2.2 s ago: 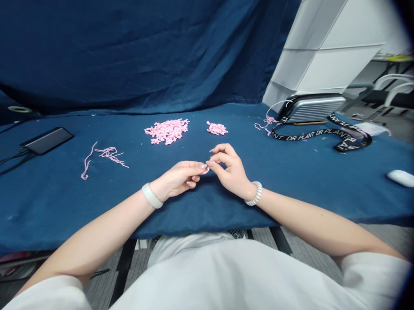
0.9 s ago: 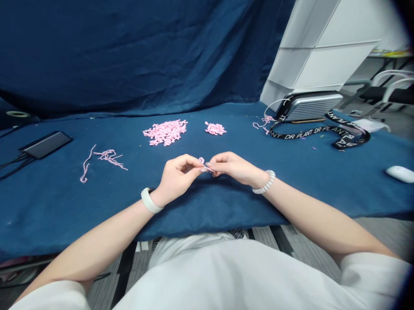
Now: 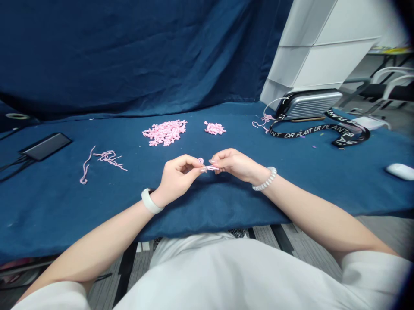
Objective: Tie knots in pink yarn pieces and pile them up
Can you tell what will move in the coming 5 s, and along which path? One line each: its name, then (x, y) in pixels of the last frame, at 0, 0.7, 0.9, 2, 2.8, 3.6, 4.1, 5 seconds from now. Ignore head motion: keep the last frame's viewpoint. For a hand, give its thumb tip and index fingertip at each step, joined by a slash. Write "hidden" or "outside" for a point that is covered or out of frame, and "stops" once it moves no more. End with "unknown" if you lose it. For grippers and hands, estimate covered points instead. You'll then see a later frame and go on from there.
left hand: (205, 171)/(202, 168) (203, 169)/(200, 167) (203, 170)/(201, 168) (199, 165)/(197, 163) (200, 167)/(198, 165) (203, 169)/(201, 168) (204, 170)/(202, 169) (211, 175)/(209, 175)
right hand: (211, 165)/(215, 169) (209, 164)/(216, 171) (209, 158)/(211, 170) (207, 155)/(212, 168) (205, 159)/(207, 173) (207, 160)/(207, 165) (209, 159)/(207, 157) (206, 165)/(210, 158)

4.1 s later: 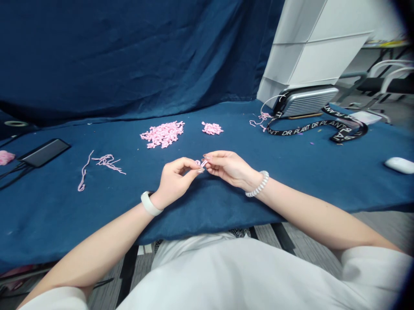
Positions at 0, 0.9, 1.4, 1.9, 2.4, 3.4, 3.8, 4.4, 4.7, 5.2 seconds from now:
knotted pink yarn piece: (201, 164) (204, 172) (204, 175) (207, 179) (201, 171) (198, 170) (200, 170) stops
left hand: (201, 171)/(200, 170) (208, 176)/(206, 176) (208, 175)/(204, 177) (208, 179)/(204, 180) (203, 167)/(198, 171) (200, 166)/(194, 170) (201, 168)/(195, 172) (204, 172)/(199, 174) (204, 172)/(201, 175) (201, 166)/(199, 172)
right hand: (206, 160)/(204, 158) (203, 166)/(207, 159) (202, 157)/(206, 176) (200, 172)/(209, 181) (200, 165)/(205, 174) (206, 177)/(206, 174) (205, 169)/(204, 172) (205, 175)/(203, 175) stops

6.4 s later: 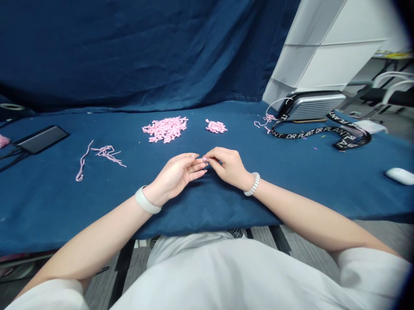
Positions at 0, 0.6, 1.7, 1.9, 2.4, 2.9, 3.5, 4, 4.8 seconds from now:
left hand: (197, 158)/(199, 157) (206, 163)/(204, 161) (205, 163)/(204, 163) (205, 163)/(203, 164) (200, 159)/(198, 161) (202, 162)/(201, 164) (203, 164)/(201, 166) (205, 165)/(203, 167) (201, 158)/(202, 162)
right hand: (208, 159)/(204, 161) (205, 159)/(204, 162) (205, 161)/(202, 161) (204, 162)/(202, 162) (207, 160)/(206, 161) (202, 163)/(204, 168) (203, 163)/(208, 171) (203, 162)/(206, 170) (207, 156)/(210, 166)

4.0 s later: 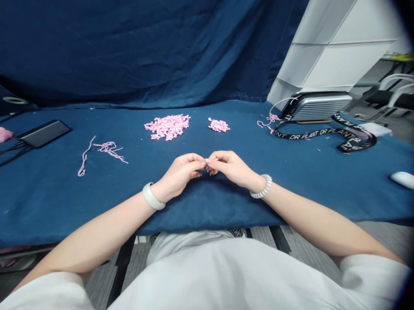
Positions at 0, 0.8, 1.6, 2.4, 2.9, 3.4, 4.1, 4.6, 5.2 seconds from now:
knotted pink yarn piece: (208, 163) (207, 158) (214, 146) hidden hidden hidden hidden hidden hidden
long pink yarn strand: (85, 156) (85, 156) (85, 156) (85, 156) (82, 154) (79, 152) (188, 161) (195, 135) (200, 137)
left hand: (207, 164)/(205, 165) (204, 156)/(205, 160) (201, 154)/(202, 159) (206, 164)/(207, 173) (101, 130)/(94, 133) (85, 128)/(79, 131) (203, 146)/(200, 140) (158, 126)/(158, 128) (157, 123)/(155, 127)
right hand: (206, 160)/(208, 168) (210, 154)/(212, 165) (216, 148)/(217, 154) (217, 122)/(220, 119) (219, 127)/(222, 117) (219, 128)/(221, 120) (190, 162)/(188, 166) (230, 132)/(229, 134) (246, 121)/(241, 130)

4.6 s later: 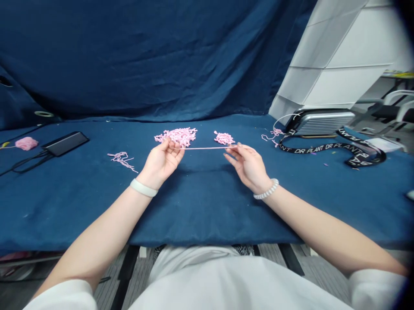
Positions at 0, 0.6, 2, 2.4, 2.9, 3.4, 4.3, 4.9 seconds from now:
long pink yarn strand: (204, 148) (209, 151) (214, 156) (211, 171) (208, 173) (210, 177) (205, 178) (202, 169)
left hand: (169, 139)/(170, 142) (169, 137)/(167, 141) (176, 142)/(174, 144) (196, 152)/(195, 154) (207, 165)/(208, 163) (211, 168)/(215, 167) (207, 164)/(207, 166) (189, 149)/(184, 154)
right hand: (236, 146)/(235, 148) (251, 136)/(247, 144) (259, 133)/(258, 140) (237, 142)/(231, 140) (215, 163)/(214, 169) (210, 167)/(214, 177) (209, 167)/(208, 179) (210, 179)/(213, 186)

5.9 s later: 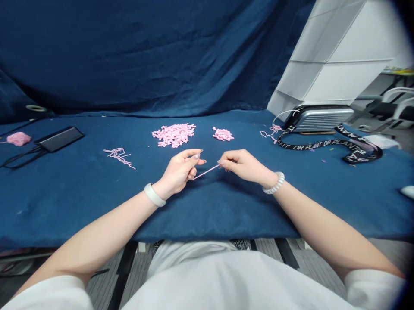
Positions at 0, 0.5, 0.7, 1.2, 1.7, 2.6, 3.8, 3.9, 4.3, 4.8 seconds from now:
long pink yarn strand: (205, 172) (206, 176) (206, 178) (205, 182) (202, 187) (197, 193) (206, 181) (207, 181) (209, 183) (210, 185)
left hand: (202, 154)/(201, 151) (209, 162)/(208, 151) (212, 167)/(212, 154) (212, 171)/(213, 153) (210, 169)/(211, 150) (212, 166)/(206, 169) (203, 156)/(200, 160) (205, 157)/(201, 161) (213, 166)/(208, 171) (218, 174)/(210, 182)
right hand: (219, 163)/(223, 170) (214, 169)/(214, 171) (217, 168)/(210, 167) (214, 173)/(208, 172) (216, 169)/(210, 167) (215, 159)/(209, 160) (215, 177)/(221, 178) (217, 177)/(222, 177) (220, 179)/(221, 177) (218, 176)/(217, 177)

